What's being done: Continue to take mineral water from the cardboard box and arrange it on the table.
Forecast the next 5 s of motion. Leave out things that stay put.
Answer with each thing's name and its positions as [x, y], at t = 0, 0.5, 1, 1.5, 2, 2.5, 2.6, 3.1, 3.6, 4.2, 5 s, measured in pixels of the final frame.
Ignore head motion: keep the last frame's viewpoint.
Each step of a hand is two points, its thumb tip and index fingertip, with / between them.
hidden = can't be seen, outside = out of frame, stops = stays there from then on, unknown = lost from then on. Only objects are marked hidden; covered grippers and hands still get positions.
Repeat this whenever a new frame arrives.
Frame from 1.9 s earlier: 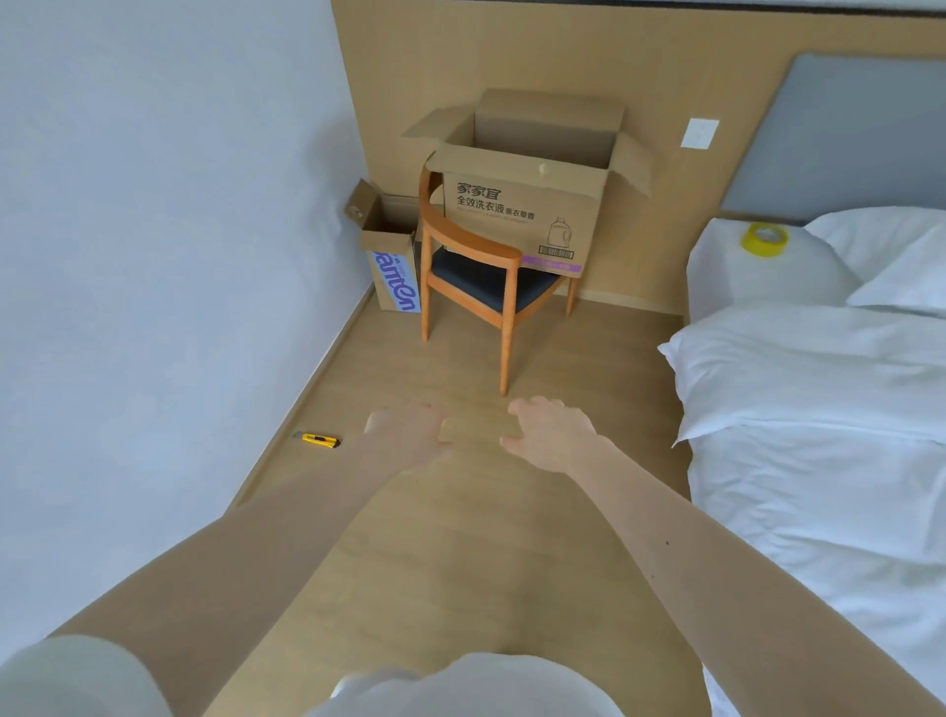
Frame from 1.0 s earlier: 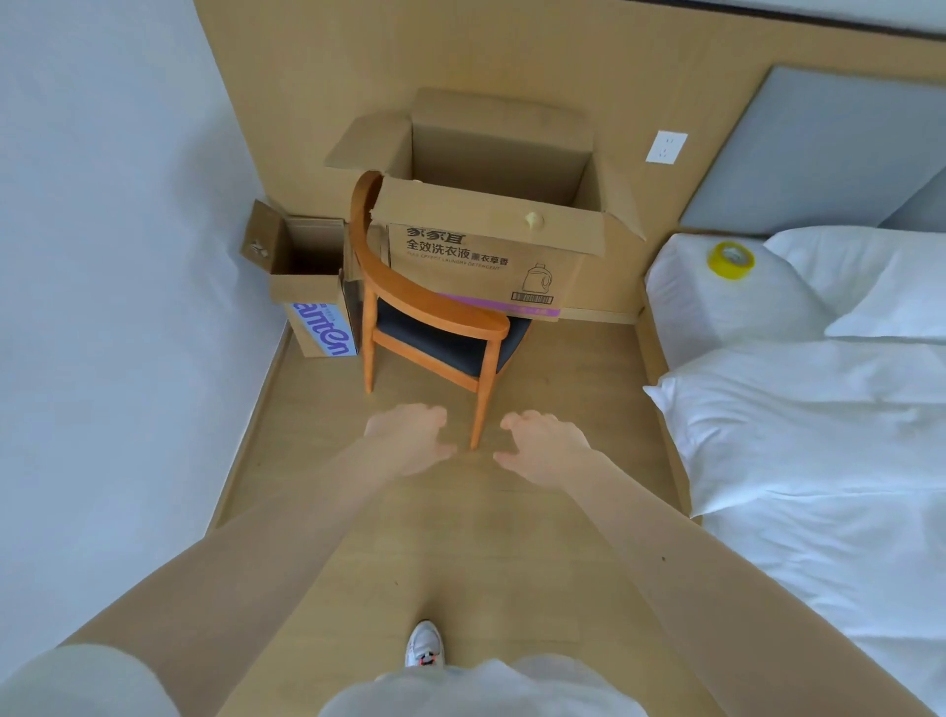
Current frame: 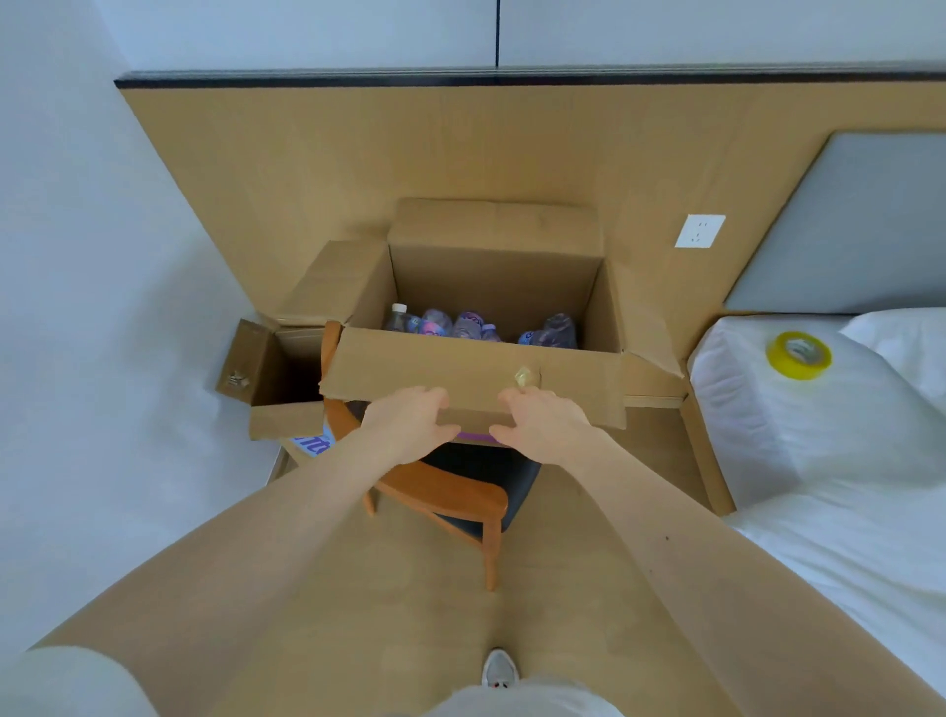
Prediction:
clear water bottle with purple cap: hidden [487, 342] [487, 342] [487, 342] [487, 342] [491, 350] [492, 349] [497, 326] [515, 277] [535, 226] [581, 260]
clear water bottle with purple cap: hidden [466, 332] [466, 332] [466, 332] [466, 332] [466, 329] [466, 328] [469, 318] [480, 289] [485, 257] [543, 273]
left hand: [459, 421]/[444, 401] [468, 323]/[456, 318] [446, 281]/[440, 274] [462, 314]/[463, 303] [448, 331]/[475, 320] [456, 334]/[478, 332] [461, 329]/[482, 329] [459, 328]/[482, 307] [489, 293]/[484, 280] [482, 235]/[486, 240] [554, 209]/[572, 256]
right hand: [491, 423]/[503, 402] [495, 338]/[506, 324] [489, 304]/[502, 297] [507, 316]/[519, 307] [481, 349]/[499, 336] [479, 359]/[500, 348] [478, 360]/[500, 349] [489, 348]/[508, 336] [510, 310]/[522, 284] [522, 258]/[534, 223] [602, 244]/[618, 243]

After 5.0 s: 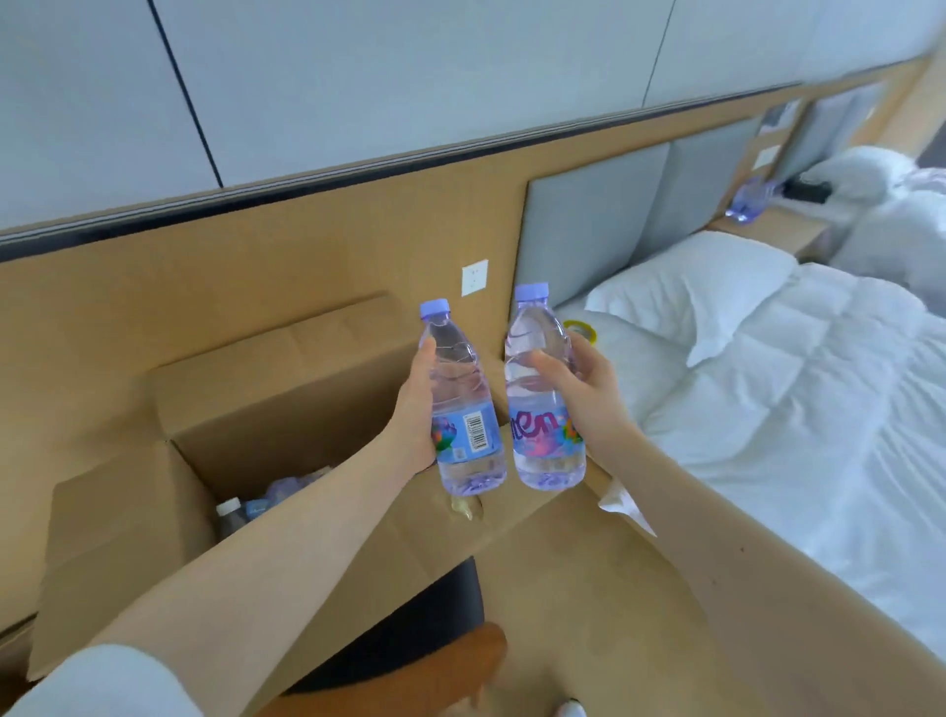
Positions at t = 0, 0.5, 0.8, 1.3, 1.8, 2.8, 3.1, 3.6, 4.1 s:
clear water bottle with purple cap: [542, 393] [890, 544] outside hidden hidden hidden hidden hidden hidden
clear water bottle with purple cap: [460, 404] [720, 489] outside outside hidden hidden hidden hidden hidden
left hand: [438, 337]/[475, 373] [740, 409]/[753, 461] outside unknown
right hand: [525, 360]/[528, 350] [901, 474]/[869, 460] outside unknown

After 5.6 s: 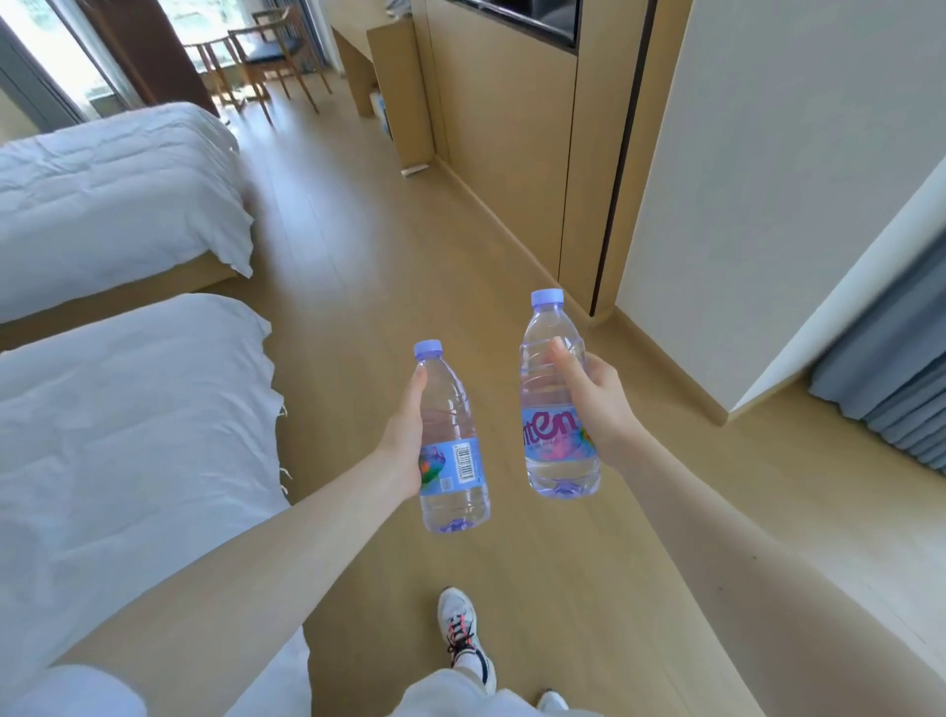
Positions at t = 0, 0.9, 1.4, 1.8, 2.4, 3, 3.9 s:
clear water bottle with purple cap: [557, 399] [355, 214] [314, 176] [315, 138] [285, 113] [263, 98] [287, 68]
clear water bottle with purple cap: [446, 442] [304, 248] [272, 209] [277, 169] [257, 144] [245, 128] [262, 90]
left hand: [432, 365]/[461, 412] [282, 200]/[310, 227] [245, 164]/[279, 194] [250, 125]/[284, 159] [236, 111]/[265, 133] [227, 95]/[256, 121] [248, 66]/[269, 86]
right hand: [548, 341]/[532, 366] [337, 177]/[338, 200] [292, 148]/[294, 165] [296, 110]/[298, 128] [269, 90]/[270, 104] [249, 74]/[253, 92] [269, 42]/[281, 71]

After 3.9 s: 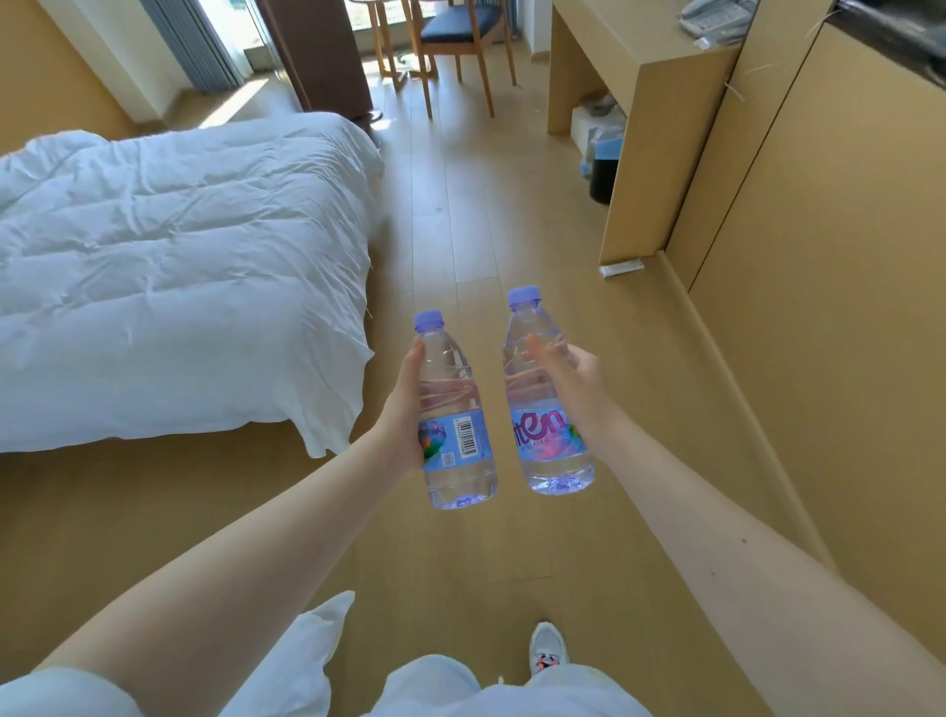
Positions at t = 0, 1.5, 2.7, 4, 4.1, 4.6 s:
clear water bottle with purple cap: [545, 396] [461, 143] [439, 44] outside outside outside
clear water bottle with purple cap: [449, 417] [413, 168] [405, 69] [491, 15] [496, 15] outside
left hand: [428, 345]/[470, 390] [402, 120]/[427, 159] [397, 30]/[418, 62] outside/[500, 15] outside/[506, 14] outside
right hand: [519, 332]/[516, 358] [444, 98]/[451, 131] [425, 3]/[437, 46] outside outside outside

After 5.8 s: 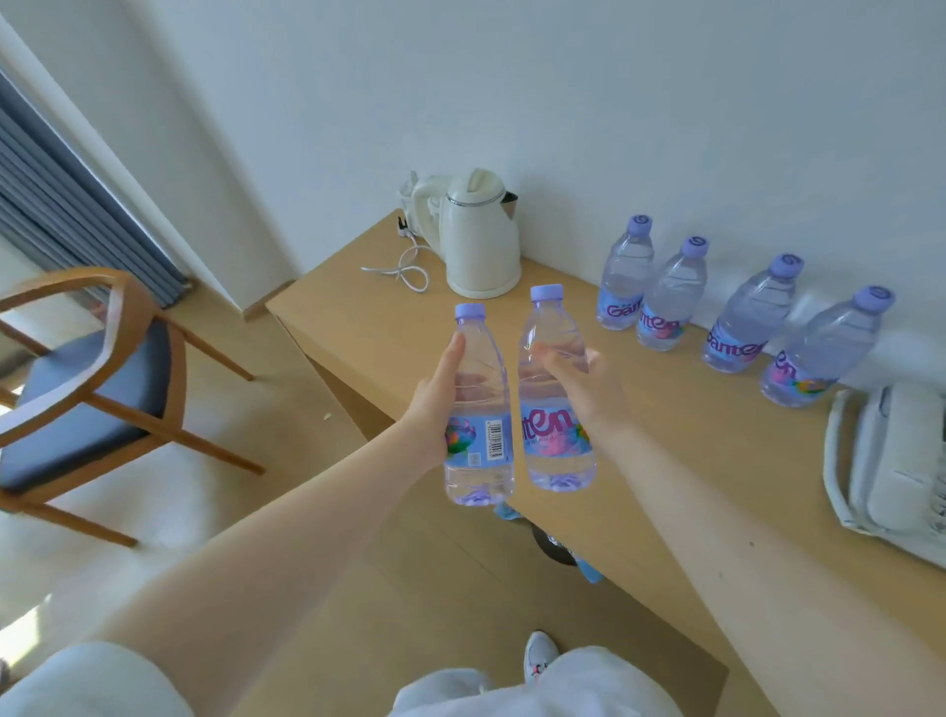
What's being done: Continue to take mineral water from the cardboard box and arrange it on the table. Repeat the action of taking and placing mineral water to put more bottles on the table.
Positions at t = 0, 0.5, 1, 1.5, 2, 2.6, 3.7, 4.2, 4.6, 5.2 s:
clear water bottle with purple cap: [556, 395] [604, 336] [681, 344] [776, 366] [775, 368] [770, 370] [760, 378] [760, 378] [760, 378] hidden
clear water bottle with purple cap: [477, 411] [544, 337] [631, 334] [685, 351] [679, 359] [674, 362] [690, 347] [690, 347] [690, 347] hidden
left hand: [466, 334]/[491, 381] [558, 272]/[550, 298] [655, 281]/[634, 286] [724, 333]/[705, 306] [728, 342]/[709, 310] [717, 349]/[700, 312] [702, 413]/[682, 401] [764, 701]/[808, 639] outside unknown
right hand: [529, 349]/[535, 357] [589, 281]/[595, 293] [665, 299]/[697, 304] [749, 338]/[806, 336] [751, 351]/[804, 338] [745, 354]/[801, 343] [787, 448]/[835, 465] outside outside unknown

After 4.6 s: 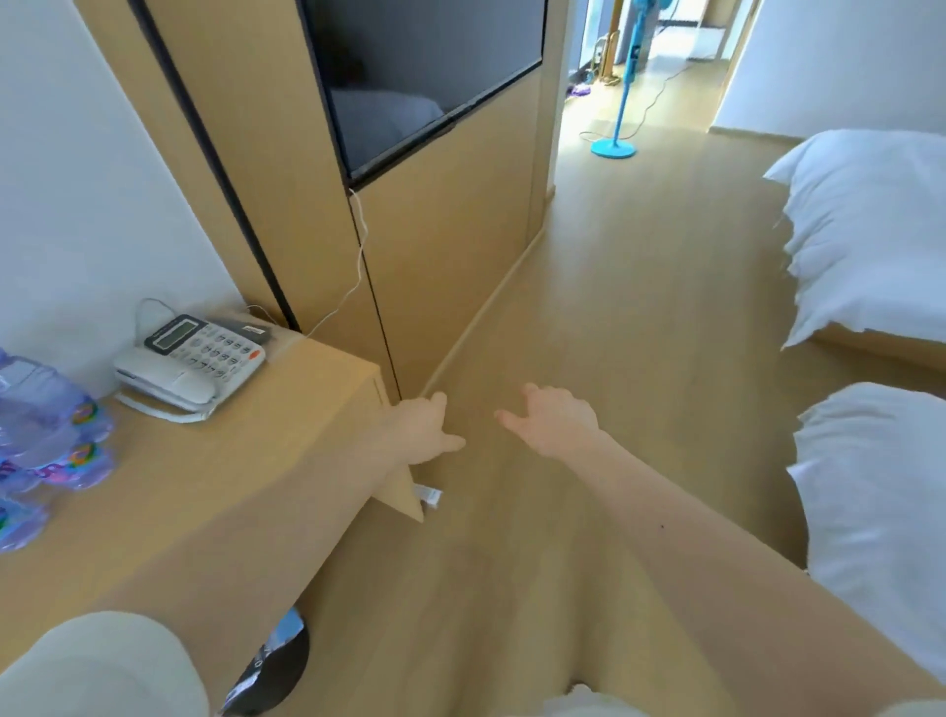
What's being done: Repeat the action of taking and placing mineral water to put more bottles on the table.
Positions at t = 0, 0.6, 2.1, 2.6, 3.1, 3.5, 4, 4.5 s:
left hand: [465, 436]/[441, 412] [715, 432]/[683, 411] [723, 216]/[706, 218] [743, 196]/[726, 198] [741, 154]/[729, 158] [717, 141]/[707, 146] [704, 122]/[695, 128] [726, 105]/[717, 109]
right hand: [497, 408]/[524, 395] [733, 412]/[746, 415] [735, 223]/[742, 230] [753, 201]/[759, 209] [751, 160]/[759, 167] [736, 142]/[744, 147] [727, 121]/[733, 127] [742, 100]/[746, 106]

